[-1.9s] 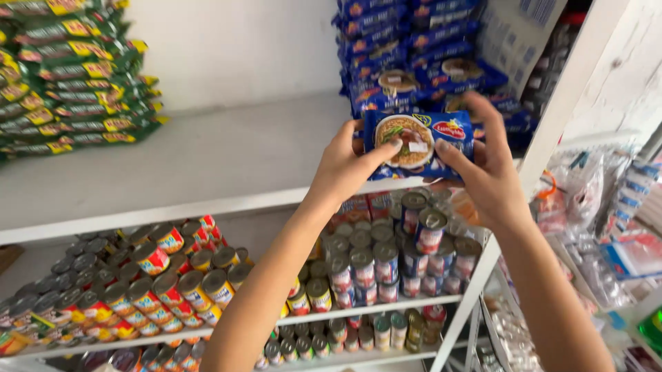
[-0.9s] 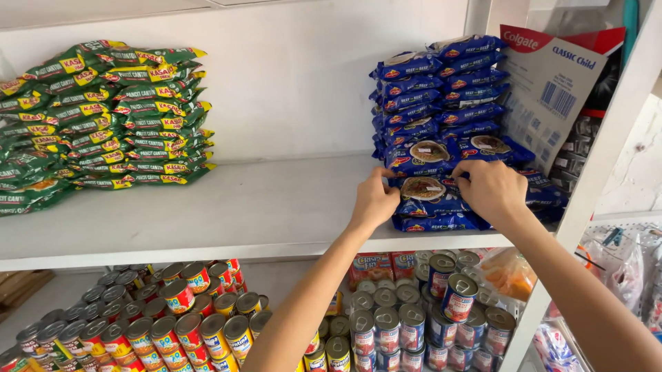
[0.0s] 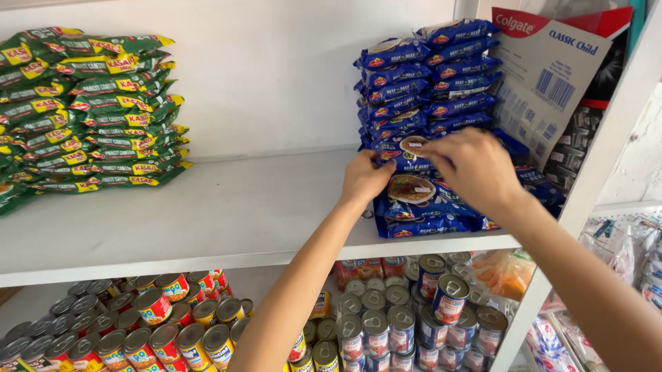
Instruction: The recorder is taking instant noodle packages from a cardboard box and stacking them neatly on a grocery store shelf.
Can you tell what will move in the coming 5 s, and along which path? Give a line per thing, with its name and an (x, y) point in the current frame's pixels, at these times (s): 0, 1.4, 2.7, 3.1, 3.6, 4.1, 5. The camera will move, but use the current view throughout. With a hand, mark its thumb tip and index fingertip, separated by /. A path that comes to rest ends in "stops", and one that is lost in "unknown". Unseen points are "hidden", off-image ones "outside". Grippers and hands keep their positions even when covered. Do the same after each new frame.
left hand: (393, 159)/(380, 158) (405, 158)/(403, 131) (404, 140)/(400, 128) (384, 131)/(382, 149) (400, 173)/(395, 159) (395, 190)/(395, 166) (284, 366)/(278, 339)
right hand: (429, 163)/(424, 152) (458, 151)/(453, 137) (485, 166)/(452, 129) (449, 163)/(424, 131) (428, 182)/(413, 163) (428, 188)/(413, 171) (323, 370)/(316, 357)

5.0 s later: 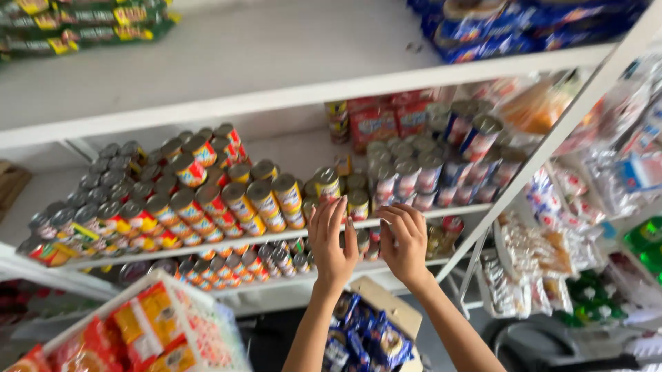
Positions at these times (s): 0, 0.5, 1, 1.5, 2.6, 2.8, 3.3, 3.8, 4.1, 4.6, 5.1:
blue beef noodle packet: hidden hidden hidden (362, 332) (374, 313) (378, 303) (377, 305) (384, 312) (391, 309) (380, 300) (382, 295)
left hand: (349, 224)/(344, 200) (332, 306)/(320, 286) (341, 352)/(332, 333) (361, 343)/(357, 334) (361, 309)/(361, 305) (366, 307)/(362, 293) (355, 283)/(364, 278) (350, 291)/(352, 291) (355, 293)/(357, 290) (340, 292)/(384, 310) (371, 298)/(373, 282)
right hand: (385, 224)/(380, 212) (357, 294)/(351, 284) (363, 331)/(358, 320) (365, 341)/(369, 325) (385, 313)/(390, 301) (398, 301)/(400, 294) (415, 286)/(413, 298) (427, 286)/(431, 298) (434, 283)/(440, 298) (395, 317)/(385, 302) (406, 332)/(414, 317)

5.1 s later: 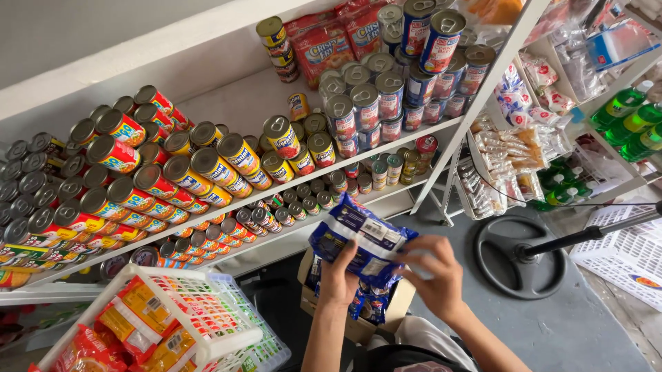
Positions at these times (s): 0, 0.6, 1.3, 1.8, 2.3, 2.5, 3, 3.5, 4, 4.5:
blue beef noodle packet: (362, 241) (393, 258) (387, 251) (363, 254) (370, 264) (373, 268) (365, 289) (368, 280) (403, 213) (461, 112)
left hand: (351, 245)/(352, 228) (328, 256)/(342, 229) (339, 255)/(342, 253) (320, 254)/(355, 242) (346, 270)/(348, 254) (351, 278)/(349, 260) (327, 269)/(325, 285) (293, 268)/(293, 262) (365, 211)/(359, 230) (415, 91)/(397, 120)
right hand: (393, 274)/(398, 258) (438, 229)/(430, 235) (430, 230)/(420, 239) (388, 281)/(387, 277) (399, 266)/(404, 242) (394, 264)/(392, 247) (385, 273)/(381, 262) (392, 280)/(388, 266) (435, 209)/(427, 197) (512, 102)/(496, 85)

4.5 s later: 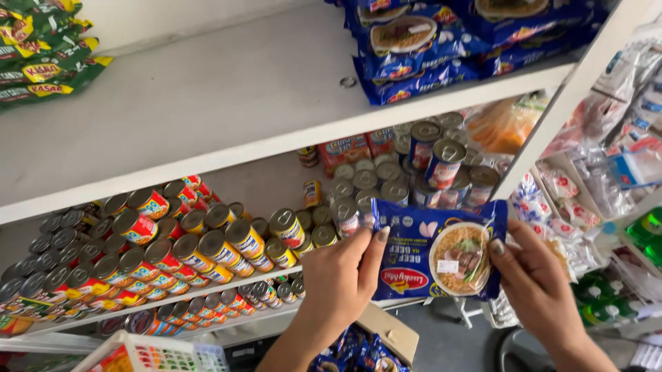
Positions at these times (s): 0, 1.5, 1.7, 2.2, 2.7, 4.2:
blue beef noodle packet: (437, 251) outside outside outside outside outside
left hand: (384, 234)/(367, 256) outside/(356, 12) outside/(360, 9) (367, 19)/(366, 28) (357, 18)/(355, 30) outside
right hand: (494, 244)/(482, 221) outside outside (421, 26)/outside outside (427, 24)/outside

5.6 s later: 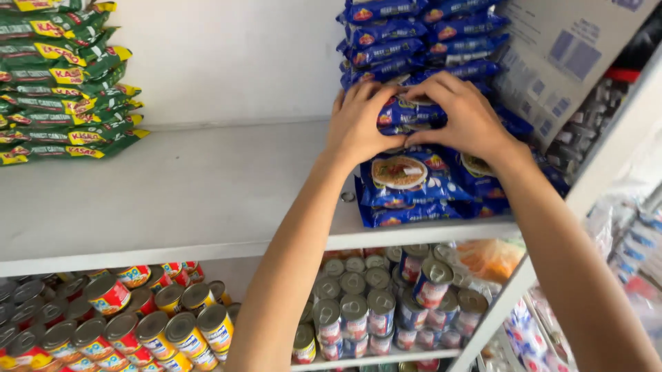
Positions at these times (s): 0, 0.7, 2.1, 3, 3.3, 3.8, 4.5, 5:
left hand: (405, 139)/(397, 83) outside/(289, 364) outside outside outside outside outside outside
right hand: (409, 138)/(408, 92) (355, 344)/(355, 308) outside outside outside outside outside outside

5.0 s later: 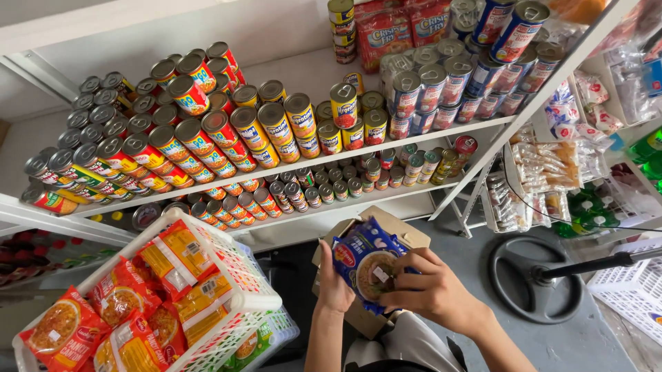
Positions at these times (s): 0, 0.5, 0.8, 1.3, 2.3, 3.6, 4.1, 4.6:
blue beef noodle packet: (370, 265) (381, 248) (399, 252) (394, 268) (411, 253) (478, 187) (483, 190) (499, 192)
left hand: (327, 245)/(362, 237) (355, 244)/(360, 228) (367, 256)/(373, 230) (350, 246)/(353, 253) (372, 252)/(370, 233) (434, 182)/(430, 181) (436, 185)/(430, 178) (440, 190)/(439, 186)
right hand: (397, 309)/(386, 297) (420, 249)/(422, 230) (439, 234)/(423, 230) (434, 247)/(432, 238) (454, 218)/(445, 216) (513, 160)/(518, 169) (522, 164)/(528, 174) (535, 160)/(521, 163)

